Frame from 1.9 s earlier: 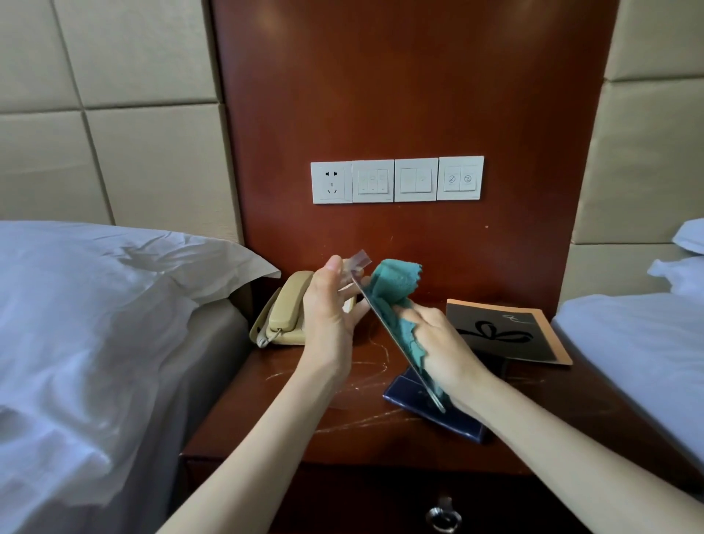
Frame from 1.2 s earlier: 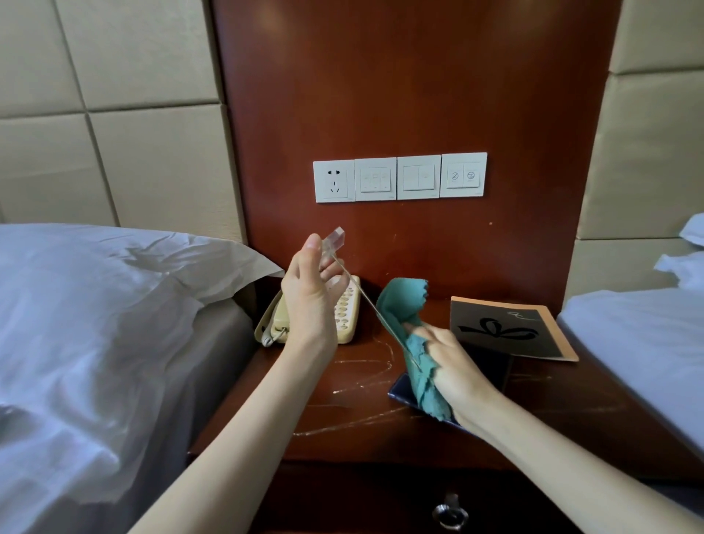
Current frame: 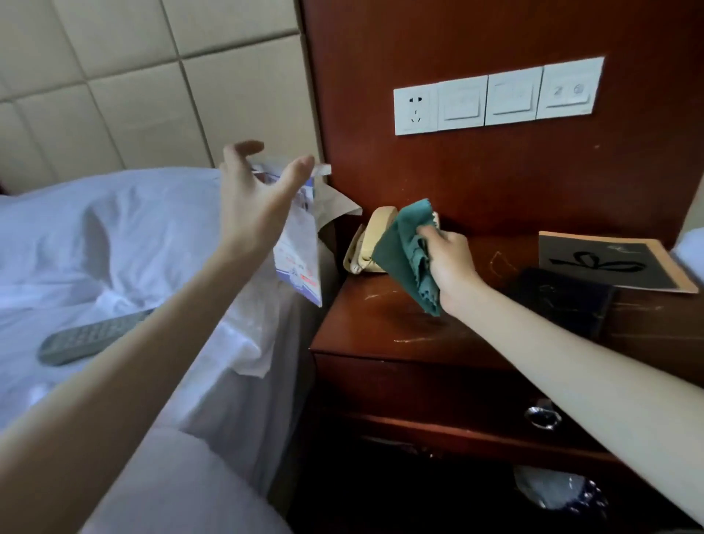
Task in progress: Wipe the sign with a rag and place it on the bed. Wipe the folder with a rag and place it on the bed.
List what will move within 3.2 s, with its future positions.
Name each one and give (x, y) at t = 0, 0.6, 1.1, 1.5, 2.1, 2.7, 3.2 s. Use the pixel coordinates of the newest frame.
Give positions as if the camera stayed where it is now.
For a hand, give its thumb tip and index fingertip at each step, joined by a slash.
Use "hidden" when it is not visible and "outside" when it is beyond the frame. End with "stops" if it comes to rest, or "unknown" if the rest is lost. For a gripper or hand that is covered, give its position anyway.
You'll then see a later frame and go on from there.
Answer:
teal cleaning rag: (407, 253) (332, 265) (332, 272) (339, 274) (524, 260) (673, 271) (673, 277)
clear acrylic sign: (297, 237) (123, 327) stops
dark blue folder: (556, 302) (556, 302) (556, 302) (556, 302) (556, 302) (542, 305) (542, 306)
left hand: (305, 157)/(269, 147) (190, 311)/(178, 250) (188, 323)/(184, 283) (180, 291)/(175, 264) (395, 260)/(393, 253) (589, 322)/(514, 289) (603, 340)/(528, 291)
right hand: (418, 226)/(406, 236) (341, 237)/(339, 257) (338, 246)/(342, 268) (346, 249)/(345, 269) (542, 232)/(532, 252) (698, 241)/(674, 256) (698, 246)/(675, 262)

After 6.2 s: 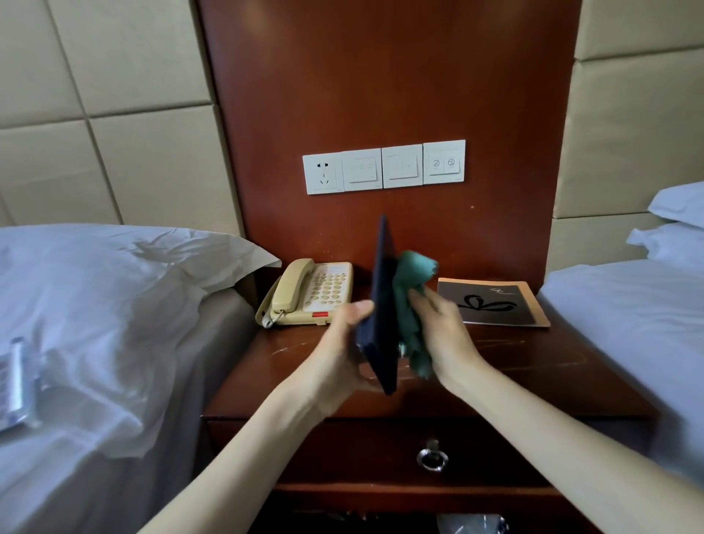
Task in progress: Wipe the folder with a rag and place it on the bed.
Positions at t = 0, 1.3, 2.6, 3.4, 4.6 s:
teal cleaning rag: (409, 303) (420, 316) (339, 340) (252, 337) (159, 354)
dark blue folder: (382, 306) (371, 320) (354, 372) (127, 346) outside
left hand: (379, 316)/(388, 315) (349, 356)/(356, 341) (332, 374)/(340, 368) (103, 345)/(109, 352) outside
right hand: (410, 289)/(391, 287) (412, 303)/(409, 301) (334, 343)/(322, 329) (250, 320)/(231, 309) (158, 330)/(151, 335)

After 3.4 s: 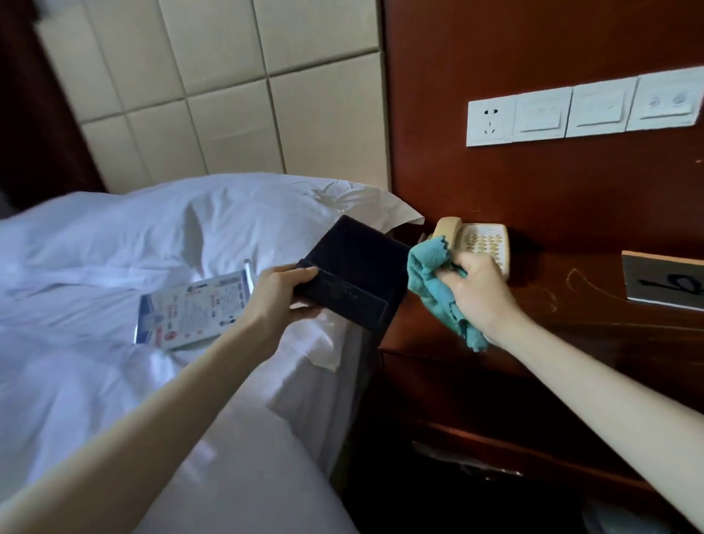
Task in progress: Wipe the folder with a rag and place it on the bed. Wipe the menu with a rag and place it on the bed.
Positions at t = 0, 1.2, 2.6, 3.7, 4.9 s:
teal cleaning rag: (435, 284) (351, 287) outside outside outside
dark blue folder: (354, 273) (145, 297) (235, 265) stops
gray and orange menu booklet: (665, 281) (665, 281) (665, 281) (665, 281) (682, 288)
left hand: (315, 272)/(323, 278) (167, 272)/(161, 250) (499, 194)/(480, 184) (512, 241)/(502, 229) (666, 297)/(616, 279)
right hand: (433, 268)/(418, 254) (352, 267)/(344, 270) outside outside outside

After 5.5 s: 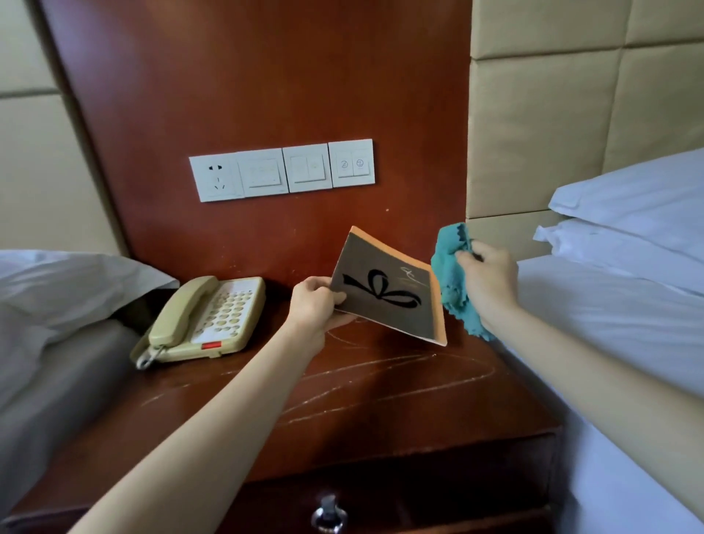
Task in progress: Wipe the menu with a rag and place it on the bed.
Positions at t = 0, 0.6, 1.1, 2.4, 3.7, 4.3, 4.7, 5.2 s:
teal cleaning rag: (452, 275) (295, 259) (193, 294) (277, 279) (301, 308) (317, 294) (339, 301) (343, 273)
gray and orange menu booklet: (387, 286) (194, 323) (95, 351) (100, 322) (174, 351) (173, 304) (193, 338) (212, 351)
left hand: (336, 298)/(341, 286) (188, 335)/(185, 317) (148, 365)/(124, 351) (144, 358)/(138, 333) (201, 351)/(203, 334) (256, 395)/(252, 332) (160, 323)/(184, 315) (194, 342)/(202, 324)
right hand: (463, 253)/(458, 268) (304, 228)/(289, 218) (198, 300)/(194, 239) (287, 285)/(276, 282) (300, 303)/(292, 289) (282, 261)/(291, 257) (283, 274)/(307, 269) (296, 279)/(313, 273)

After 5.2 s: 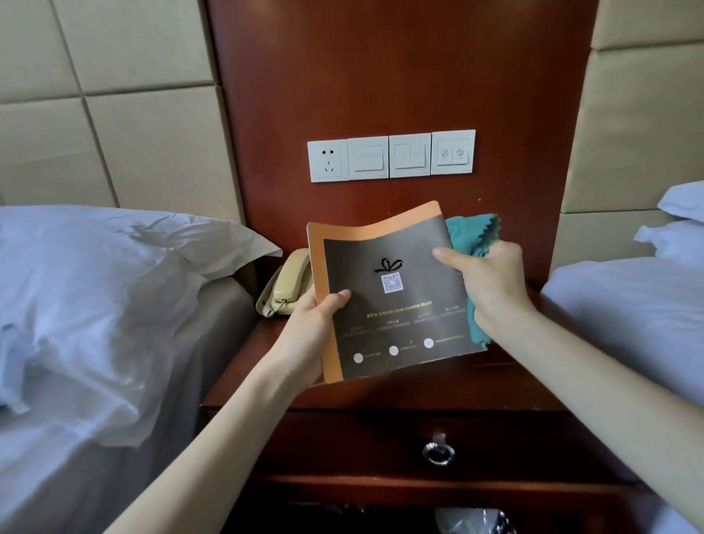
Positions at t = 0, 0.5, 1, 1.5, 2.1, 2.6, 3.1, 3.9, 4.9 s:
teal cleaning rag: (473, 248) (387, 268) (392, 247) (411, 243) (356, 319) (423, 266) (382, 282) (210, 299) (263, 298)
gray and orange menu booklet: (393, 292) (391, 290) (381, 301) (371, 292) (342, 250) (335, 276) (239, 275) outside outside
left hand: (348, 291)/(355, 277) (356, 283)/(364, 271) (344, 305)/(351, 292) (330, 300)/(338, 285) (316, 282)/(310, 282) (300, 292)/(303, 274) (181, 291)/(196, 271) outside (61, 293)/(72, 280)
right hand: (430, 250)/(442, 246) (364, 279)/(358, 250) (380, 257)/(383, 217) (404, 254)/(405, 223) (351, 335)/(329, 294) (417, 251)/(410, 259) (386, 259)/(380, 276) (208, 269)/(212, 286) (262, 272)/(263, 295)

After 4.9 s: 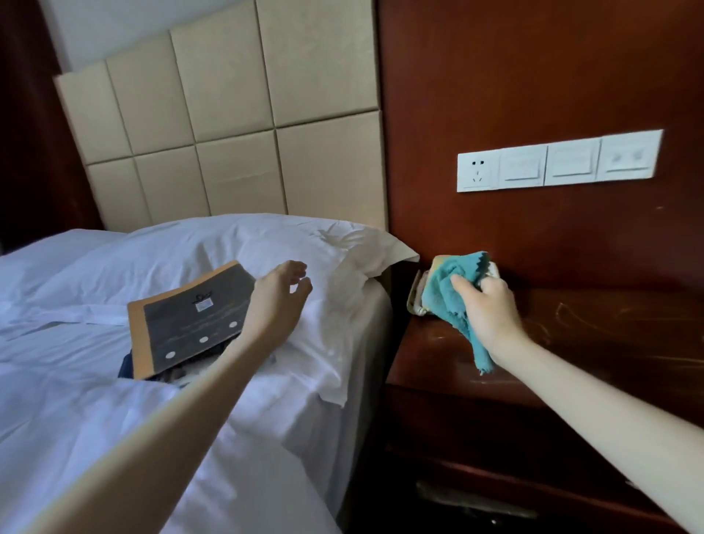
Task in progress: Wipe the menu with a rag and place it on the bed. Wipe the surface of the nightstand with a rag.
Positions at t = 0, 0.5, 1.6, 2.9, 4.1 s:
teal cleaning rag: (453, 295) (634, 303) outside outside outside
left hand: (303, 278)/(306, 269) (483, 302)/(487, 297) (664, 382)/(664, 367) (660, 384)/(652, 371) (665, 384)/(657, 368)
right hand: (454, 272)/(452, 292) (642, 276)/(635, 302) outside outside outside

